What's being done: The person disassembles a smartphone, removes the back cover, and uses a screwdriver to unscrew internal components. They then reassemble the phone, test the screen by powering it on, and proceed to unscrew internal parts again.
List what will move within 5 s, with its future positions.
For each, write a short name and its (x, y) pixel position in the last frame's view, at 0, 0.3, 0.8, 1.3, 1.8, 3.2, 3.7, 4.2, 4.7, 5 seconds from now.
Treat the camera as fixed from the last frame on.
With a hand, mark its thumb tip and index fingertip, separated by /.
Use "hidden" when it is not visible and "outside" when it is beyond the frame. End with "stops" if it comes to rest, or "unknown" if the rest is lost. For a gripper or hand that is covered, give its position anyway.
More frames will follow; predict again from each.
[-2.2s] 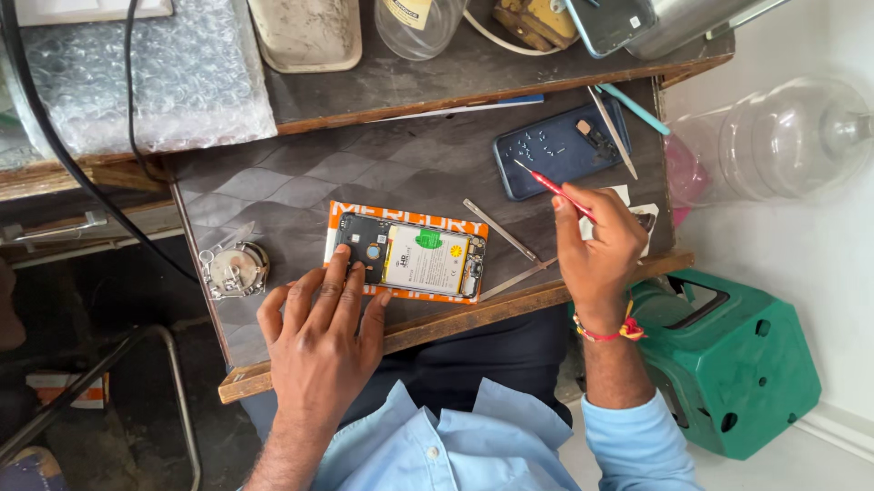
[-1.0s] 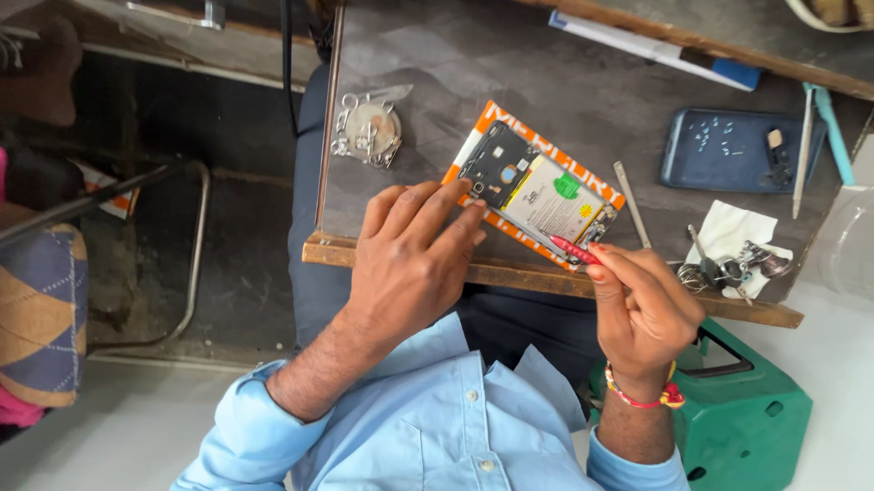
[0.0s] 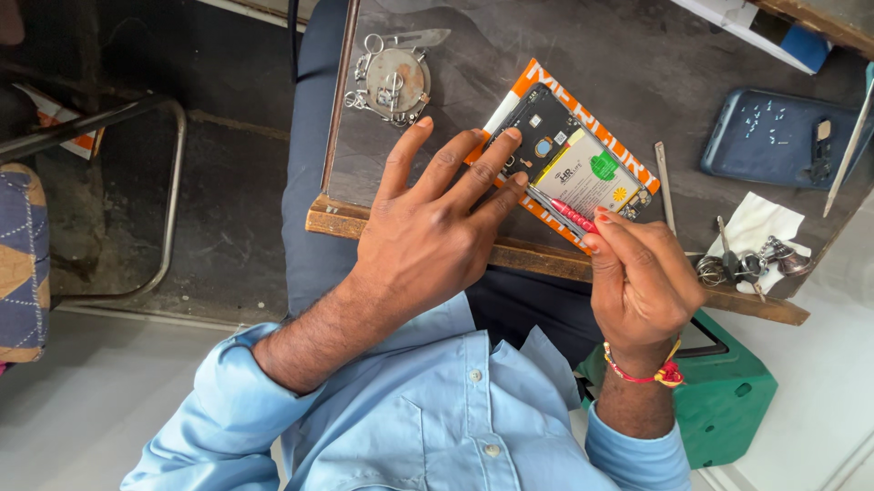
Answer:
red precision screwdriver: (571, 215) (573, 212) (614, 216) (688, 214) (676, 280) (648, 126) (644, 123) (626, 125) (608, 111) (595, 104)
left hand: (492, 215)/(514, 177) (492, 208)/(509, 172) (487, 181)/(517, 140) (521, 166)/(530, 148) (666, 259)/(659, 244) (522, 172)/(524, 119) stops
right hand: (591, 228)/(605, 214) (595, 225)/(607, 214) (627, 226)/(632, 216) (702, 224)/(698, 218) (696, 289)/(699, 276) (656, 130)/(698, 118) (650, 122)/(694, 115) (624, 116)/(668, 106) (611, 116)/(609, 101) (599, 117)/(646, 103)

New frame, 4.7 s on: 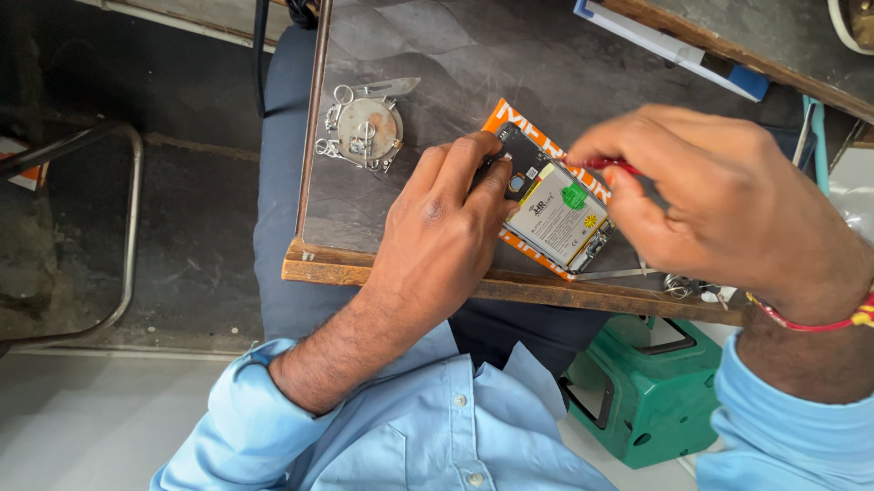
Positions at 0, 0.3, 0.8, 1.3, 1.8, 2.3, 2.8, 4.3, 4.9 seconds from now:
red precision screwdriver: (601, 164) (587, 156) (595, 153) (580, 161) (655, 192) (635, 182) (626, 184) (586, 160) (629, 172)
left hand: (509, 210)/(506, 158) (512, 209)/(509, 161) (490, 214)/(526, 159) stops
right hand: (604, 169)/(602, 155) (591, 168)/(639, 157) (595, 189)/(627, 152) (593, 191)/(602, 157) (643, 189)/(682, 182) (639, 180)/(663, 173) (628, 182)/(653, 173) (588, 185)/(614, 155) (620, 175)/(638, 165)

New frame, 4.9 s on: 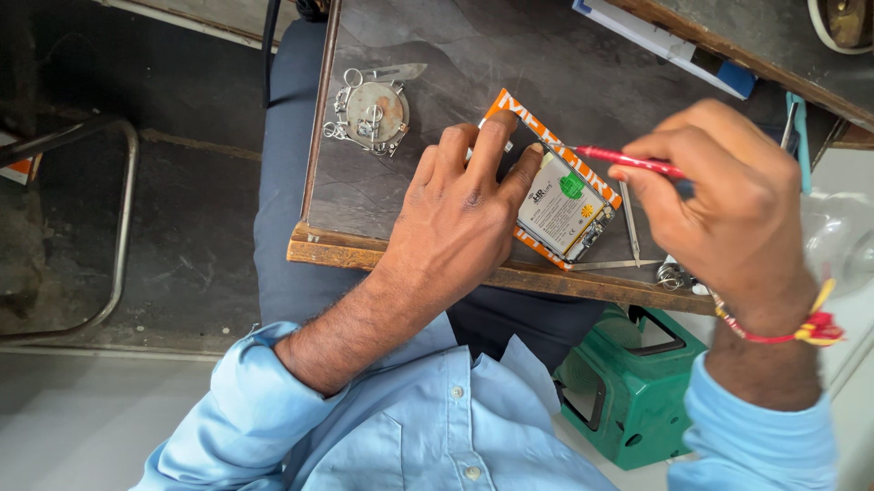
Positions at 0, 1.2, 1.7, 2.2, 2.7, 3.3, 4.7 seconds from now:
red precision screwdriver: (628, 161) (635, 233) (634, 231) (636, 231) (638, 230) (651, 241) (579, 174)
black motherboard cover plate: (519, 145) (519, 145) (519, 145) (526, 184) (521, 175) hidden (513, 155)
left hand: (497, 204)/(529, 145) (498, 209)/(574, 116) (495, 206)/(556, 144) (502, 167)/(543, 155) (493, 189)/(557, 139) (627, 182)/(634, 169) (458, 193)/(485, 166)
right hand: (620, 164)/(637, 154) (631, 235)/(641, 234) (630, 232)/(640, 235) (633, 232)/(648, 230) (637, 230)/(650, 233) (655, 249)/(667, 245) (525, 181)/(556, 137)

